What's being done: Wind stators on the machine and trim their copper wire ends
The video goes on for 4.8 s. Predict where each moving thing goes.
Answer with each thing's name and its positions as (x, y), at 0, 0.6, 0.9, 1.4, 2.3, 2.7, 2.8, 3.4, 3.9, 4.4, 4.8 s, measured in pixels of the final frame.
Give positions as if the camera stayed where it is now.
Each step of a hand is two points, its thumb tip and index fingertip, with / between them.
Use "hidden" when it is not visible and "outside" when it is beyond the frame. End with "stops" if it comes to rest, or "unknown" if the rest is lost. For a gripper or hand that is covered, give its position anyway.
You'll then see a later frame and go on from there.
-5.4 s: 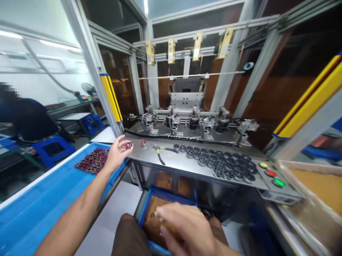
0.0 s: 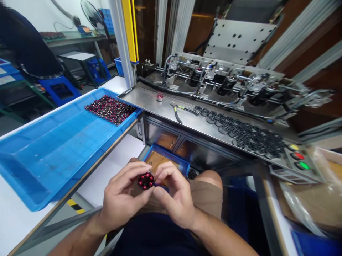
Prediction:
red-wound stator: (146, 181) (149, 184) (156, 188) (154, 182) (154, 189) (151, 187) (152, 187) (157, 193) (155, 192) (161, 184) (163, 183)
left hand: (149, 187)/(149, 171) (152, 190)/(152, 173) (156, 193)/(159, 178) (159, 189)/(159, 172) (157, 196)/(163, 178) (155, 192)/(157, 175) (156, 195)/(158, 176) (161, 207)/(168, 184) (160, 199)/(157, 180) (162, 207)/(157, 169) (156, 198)/(166, 180)
right hand: (155, 185)/(159, 183) (166, 181)/(165, 183) (168, 177)/(168, 182) (167, 189)/(168, 190) (166, 190)/(165, 192) (167, 202)/(167, 205) (166, 208)/(168, 202) (165, 209)/(162, 206) (173, 197)/(168, 195) (175, 186)/(170, 190) (178, 186)/(173, 193)

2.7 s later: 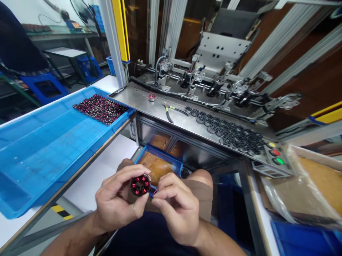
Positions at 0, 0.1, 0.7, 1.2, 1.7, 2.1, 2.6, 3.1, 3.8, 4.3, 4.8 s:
red-wound stator: (141, 185) (141, 184) (145, 189) (144, 189) (150, 181) (152, 181) (152, 189) (155, 183) (159, 189) (162, 188) (155, 186)
left hand: (145, 190)/(146, 172) (145, 192)/(147, 173) (149, 203)/(157, 181) (149, 196)/(145, 176) (151, 203)/(147, 167) (144, 195)/(155, 178) (136, 231)/(135, 193) (150, 214)/(151, 187) (154, 194)/(162, 183) (144, 213)/(146, 178) (150, 213)/(149, 187)
right hand: (155, 199)/(156, 201) (155, 204)/(156, 198) (153, 204)/(150, 202) (161, 193)/(156, 191) (164, 182)/(159, 186) (167, 183)/(161, 189) (168, 183)/(164, 192) (169, 184)/(165, 192) (169, 211)/(171, 193) (177, 184)/(172, 190) (172, 187)/(165, 192)

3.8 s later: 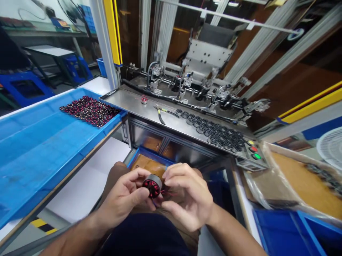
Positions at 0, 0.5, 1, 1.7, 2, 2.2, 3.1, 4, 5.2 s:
red-wound stator: (153, 186) (156, 184) (149, 184) (150, 173) (150, 191) (156, 187) (153, 180) (151, 173) (152, 180)
left hand: (148, 191)/(156, 181) (140, 208)/(141, 177) (145, 209)/(144, 184) (145, 196)/(148, 174) (139, 173)/(155, 179) (152, 180)/(164, 189) (151, 193)/(150, 168) (149, 185)/(148, 172) (151, 190)/(155, 172)
right hand: (163, 204)/(164, 187) (170, 180)/(165, 186) (165, 183)/(159, 188) (165, 176)/(162, 182) (165, 185)/(164, 193) (168, 188)/(167, 195) (166, 174)/(166, 182) (164, 183)/(154, 187) (164, 183)/(165, 188)

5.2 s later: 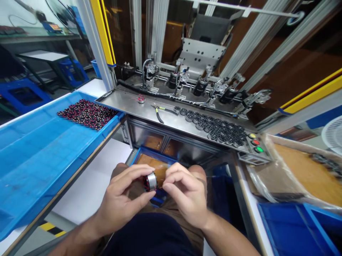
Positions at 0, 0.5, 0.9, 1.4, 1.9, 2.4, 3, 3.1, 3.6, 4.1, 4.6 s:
red-wound stator: (150, 181) (148, 187) (146, 194) (144, 192) (130, 170) (119, 172) (138, 172) (142, 173) (137, 176) (133, 180) (136, 182)
green and black wire cutters: (160, 112) (160, 112) (160, 112) (160, 112) (159, 108) (159, 111) (164, 202) (162, 204) (158, 202) (157, 203) (161, 198)
left hand: (150, 191)/(153, 173) (145, 193)/(154, 180) (142, 202)/(152, 186) (141, 197)/(150, 184) (126, 175)/(127, 163) (115, 174)/(116, 166) (140, 178)/(138, 162) (143, 179)/(142, 163) (140, 183)/(139, 168) (131, 185)/(133, 176) (134, 189)/(136, 180)
right hand: (163, 184)/(163, 189) (164, 197)/(167, 187) (164, 185)/(160, 187) (154, 199)/(151, 197) (156, 114)/(161, 104) (156, 113)/(159, 111) (158, 224)/(158, 189) (158, 224)/(157, 186) (157, 212)/(148, 185) (160, 217)/(149, 183) (164, 210)/(153, 182)

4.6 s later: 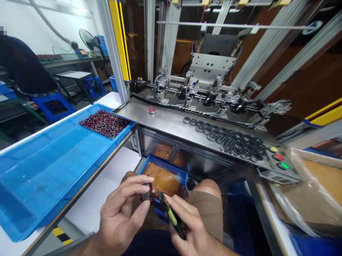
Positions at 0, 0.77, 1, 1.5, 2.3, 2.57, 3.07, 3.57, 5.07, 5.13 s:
red-wound stator: (148, 193) (150, 199) (150, 198) (152, 198) (153, 199) (153, 199) (148, 197) (107, 190) hidden hidden
green and black wire cutters: (171, 213) (173, 201) (182, 206) (182, 231) (177, 233) (177, 231) (188, 214) hidden (168, 117) (169, 117)
left hand: (145, 200)/(148, 191) (147, 211)/(152, 206) (147, 208)/(148, 199) (148, 202)/(158, 195) (146, 203)/(152, 204) (146, 203)/(149, 204) (142, 199)/(150, 200) (104, 196)/(101, 179) (134, 111)/(135, 106) (143, 108)/(144, 105)
right hand: (174, 227)/(164, 194) (176, 219)/(167, 188) (184, 222)/(176, 190) outside/(172, 212) outside/(168, 213) outside/(161, 217) (186, 235)/(179, 197) unknown

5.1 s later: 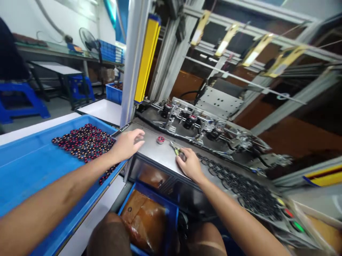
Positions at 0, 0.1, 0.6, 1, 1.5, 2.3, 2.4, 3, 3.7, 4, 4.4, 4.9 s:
red-wound stator: (160, 140) (160, 140) (167, 145) outside outside outside outside outside outside outside outside outside
green and black wire cutters: (178, 151) (178, 152) (178, 156) (191, 170) stops
left hand: (142, 142)/(143, 135) (152, 139)/(153, 134) (175, 152)/(167, 130) unknown
right hand: (178, 156)/(178, 150) (178, 156)/(178, 150) (176, 158)/(178, 154) outside outside outside outside outside outside unknown

